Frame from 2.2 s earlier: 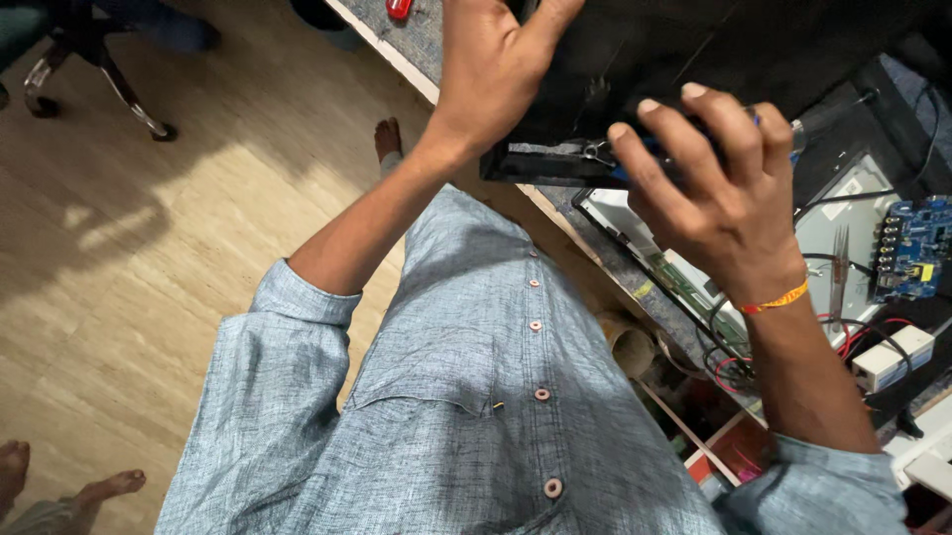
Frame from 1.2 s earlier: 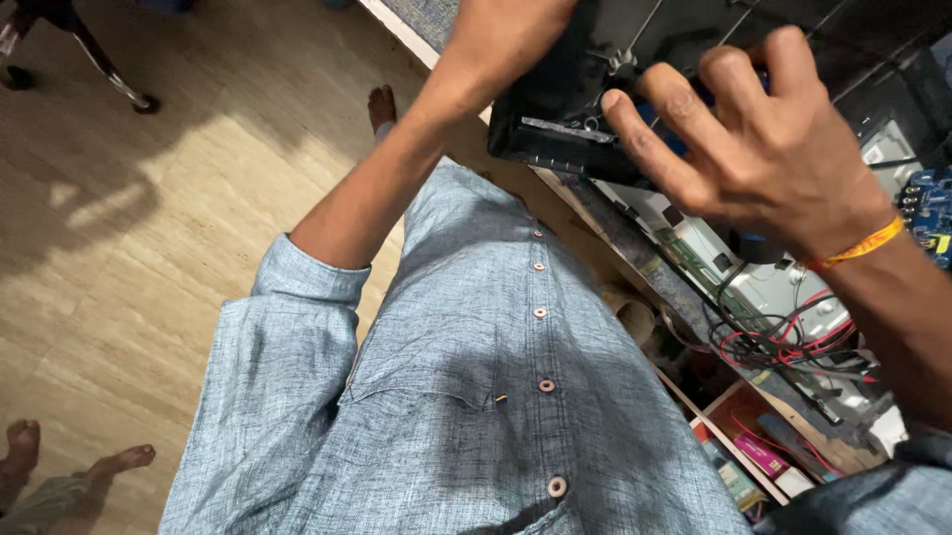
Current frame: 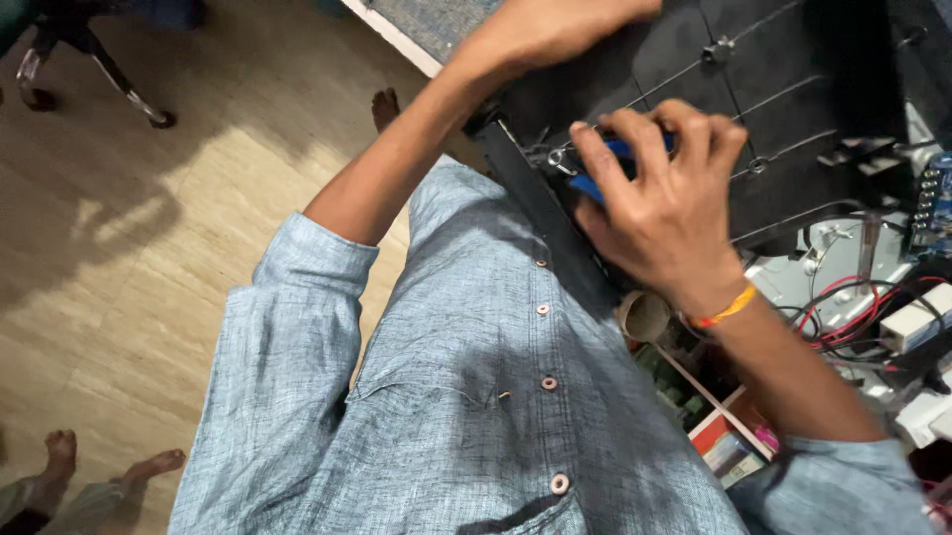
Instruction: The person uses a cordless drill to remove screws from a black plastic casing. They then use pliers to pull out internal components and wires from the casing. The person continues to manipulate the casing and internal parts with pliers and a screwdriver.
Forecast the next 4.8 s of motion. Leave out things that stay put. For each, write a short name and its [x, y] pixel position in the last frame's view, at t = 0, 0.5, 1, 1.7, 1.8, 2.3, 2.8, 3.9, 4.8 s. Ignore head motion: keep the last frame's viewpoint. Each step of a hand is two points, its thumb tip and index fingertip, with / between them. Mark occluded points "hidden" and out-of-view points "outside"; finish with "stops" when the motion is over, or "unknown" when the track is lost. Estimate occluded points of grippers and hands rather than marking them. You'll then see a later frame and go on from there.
black plastic casing panel: [721, 92] [724, 85] [725, 80] [726, 72] [732, 73] [725, 59] hidden [753, 51] [729, 74]
blue-handled cutting pliers: [599, 166] [604, 172] [614, 160] [590, 161] [589, 162] [610, 163] [630, 149] [592, 108] [597, 163]
left hand: [651, 5]/[630, 21] outside unknown
right hand: [587, 197]/[578, 133] [592, 190]/[586, 137] [611, 176]/[596, 129] [582, 188]/[574, 120] [578, 187]/[575, 126] [589, 181]/[599, 129] [624, 173]/[616, 112] [612, 144]/[558, 106] [591, 187]/[571, 132]

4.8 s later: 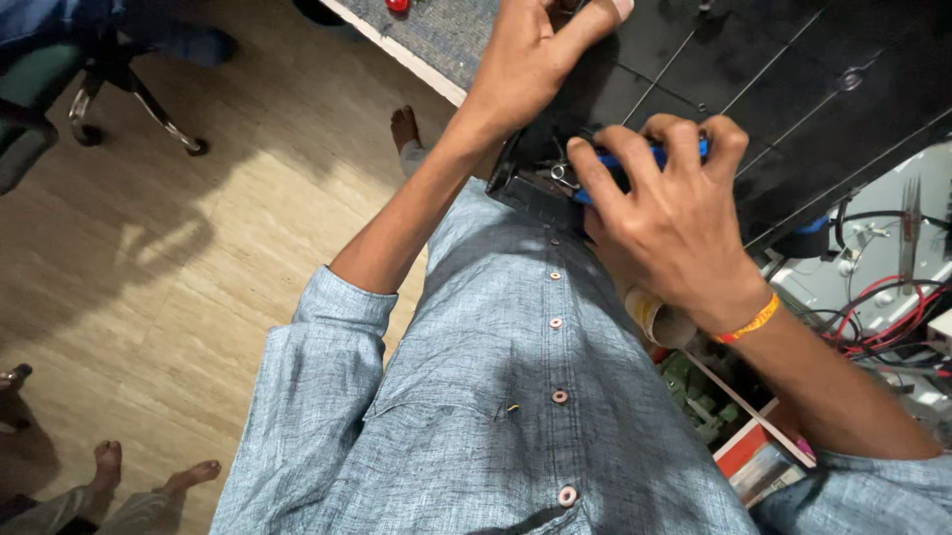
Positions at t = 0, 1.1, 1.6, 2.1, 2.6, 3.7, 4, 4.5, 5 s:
black plastic casing panel: [736, 77] [779, 87] [753, 77] [734, 71] [772, 120] [720, 81] [737, 93] stops
blue-handled cutting pliers: [602, 172] [603, 152] [600, 178] [600, 176] [595, 161] [635, 211] [608, 207] [603, 200] [598, 188]
left hand: [617, 5]/[612, 8] [661, 39]/outside [624, 8]/[602, 28] [618, 6]/[600, 25] [653, 55]/[668, 24] [591, 4]/[580, 11] [607, 18]/[589, 30] [621, 18]/[602, 25] [628, 23]/[605, 29]
right hand: [597, 196]/[574, 144] [618, 182]/[576, 142] [601, 214]/[574, 152] [601, 192]/[581, 151] [608, 184]/[584, 145] [626, 233]/[623, 159] [603, 238]/[587, 161] [598, 231]/[585, 156] [599, 223]/[575, 154]

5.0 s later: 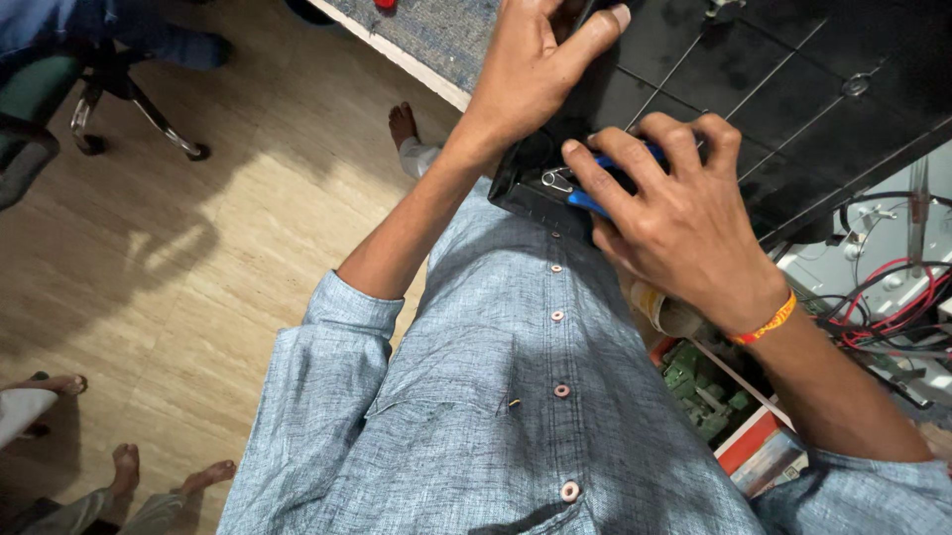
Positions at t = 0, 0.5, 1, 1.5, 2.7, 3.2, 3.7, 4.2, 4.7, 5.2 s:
black plastic casing panel: [736, 86] [741, 83] [743, 79] [742, 79] [779, 102] [785, 93] [744, 33] [692, 27] outside outside
blue-handled cutting pliers: [595, 183] [610, 188] [593, 192] [594, 193] [596, 166] [594, 137] [617, 135] [620, 157] [712, 109] [621, 77]
left hand: [620, 14]/[598, 21] [619, 14]/[600, 17] [622, 14]/[597, 13] [623, 13]/[595, 16] [659, 49]/[661, 16] [663, 42]/[665, 41] outside/[574, 9] [617, 3]/outside outside outside
right hand: [597, 217]/[570, 149] [612, 227]/[591, 152] [592, 227]/[576, 153] [592, 228]/[578, 151] [602, 194]/[574, 140] [605, 152]/[559, 118] [599, 158]/[606, 101] [579, 151]/[606, 101] [660, 106]/[705, 71] [592, 89]/[618, 47]

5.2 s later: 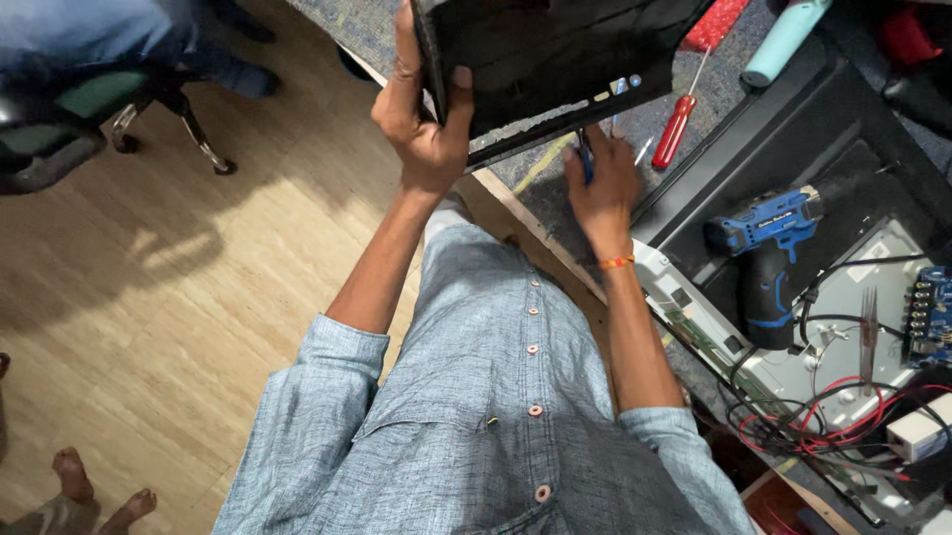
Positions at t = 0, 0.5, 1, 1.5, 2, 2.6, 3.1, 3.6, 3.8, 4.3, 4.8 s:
black plastic casing panel: [550, 56] [553, 70] [560, 65] [357, 112] [276, 218] [417, 129] [510, 217] [545, 189] [566, 202] [564, 183] [562, 168]
blue-handled cutting pliers: [586, 155] [602, 171] [617, 164] [617, 164] [617, 164] [617, 164] [617, 164] [617, 164] [669, 285] [612, 270] [594, 242]
left hand: [461, 69]/[400, 9] [452, 56]/outside [470, 73]/[417, 22] [289, 159]/[242, 142] [250, 301]/[193, 304] [334, 216]/[289, 186] [429, 213]/[440, 165] [504, 191]/[485, 110] [535, 202]/[513, 119] [561, 198]/[517, 121] [571, 198]/[522, 120]
right hand: [568, 160]/[592, 128] [579, 173]/[610, 149] [504, 166]/[516, 152] [531, 174]/[523, 169] [466, 153]/[458, 131] [474, 247]/[501, 214] [578, 265]/[600, 229] [577, 262]/[633, 229] [603, 263]/[638, 232] [560, 252]/[577, 234] [552, 240]/[573, 231]

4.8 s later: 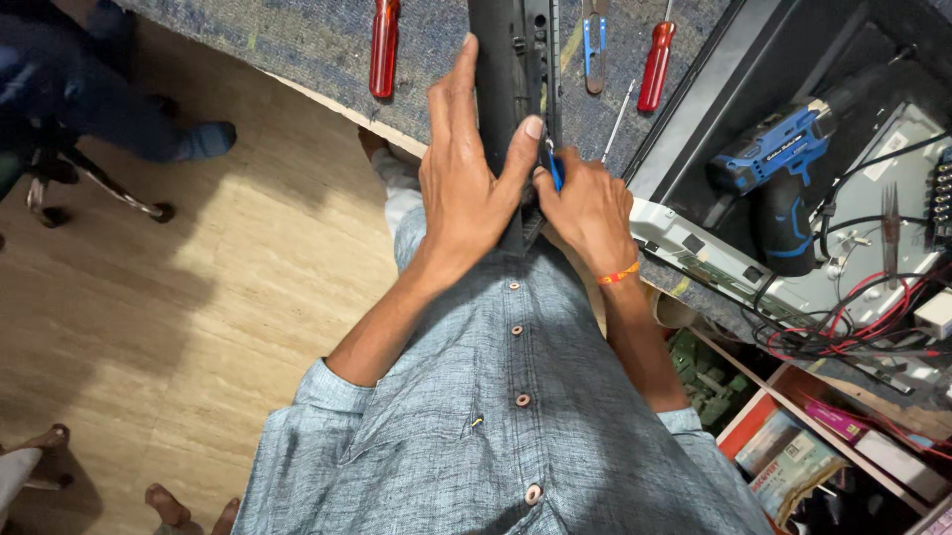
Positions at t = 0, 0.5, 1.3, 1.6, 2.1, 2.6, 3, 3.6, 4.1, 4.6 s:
black plastic casing panel: [516, 92] [521, 95] [541, 100] [550, 101] [578, 103] [582, 102] [586, 102] [588, 108] [585, 108] [586, 100]
blue-handled cutting pliers: [555, 166] [563, 157] [578, 158] [577, 165] [584, 165] [591, 162] [593, 154] [602, 153] [589, 158] [601, 168]
left hand: [534, 123]/[461, 48] [537, 122]/[473, 43] [547, 121]/[495, 54] [559, 126]/[517, 53] [577, 129]/[543, 54] [579, 134]/[553, 55] [587, 136]/[557, 59] [585, 142]/[561, 62] [587, 135]/[557, 61] [589, 132]/[554, 59]
right hand: [537, 169]/[560, 154] [540, 166]/[567, 148] [544, 158]/[568, 177] [538, 172]/[565, 176] [534, 165]/[555, 179] [539, 168]/[563, 171] [539, 168]/[567, 152] [548, 160]/[573, 140] [548, 159]/[570, 137] [540, 171]/[568, 149]

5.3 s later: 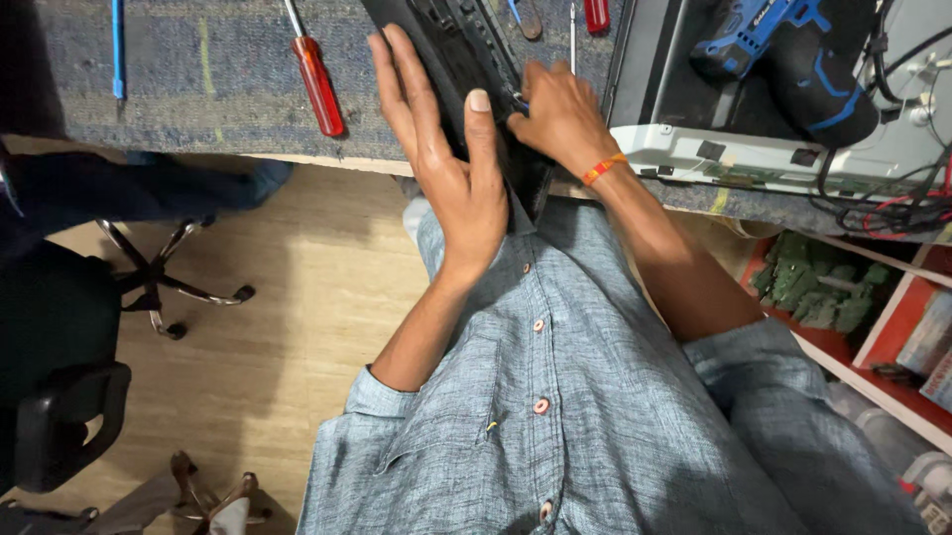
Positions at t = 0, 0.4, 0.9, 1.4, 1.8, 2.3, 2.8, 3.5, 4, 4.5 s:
black plastic casing panel: [464, 71] [455, 70] [454, 75] [459, 75] [476, 107] [469, 119] [471, 118] [475, 117] [480, 114] [481, 96]
blue-handled cutting pliers: [521, 106] [524, 105] [570, 149] [609, 136] [579, 129] [585, 76] [578, 64] [578, 64] [572, 66] [565, 36]
left hand: [479, 94]/[400, 47] [473, 96]/[395, 49] [473, 97]/[390, 50] outside [341, 17]/outside [316, 99]/[342, 110] [321, 86]/[343, 105] [328, 85]/[354, 105] [337, 78]/[356, 98] [352, 71]/[370, 73]
right hand: [516, 120]/[535, 90] [513, 117]/[530, 91] [547, 165]/[567, 115] [612, 141]/[602, 109] [578, 154]/[591, 99] [583, 111]/[595, 47] [581, 99]/[597, 34] [582, 86]/[586, 38] [560, 83]/[590, 43] [562, 56]/[596, 29]

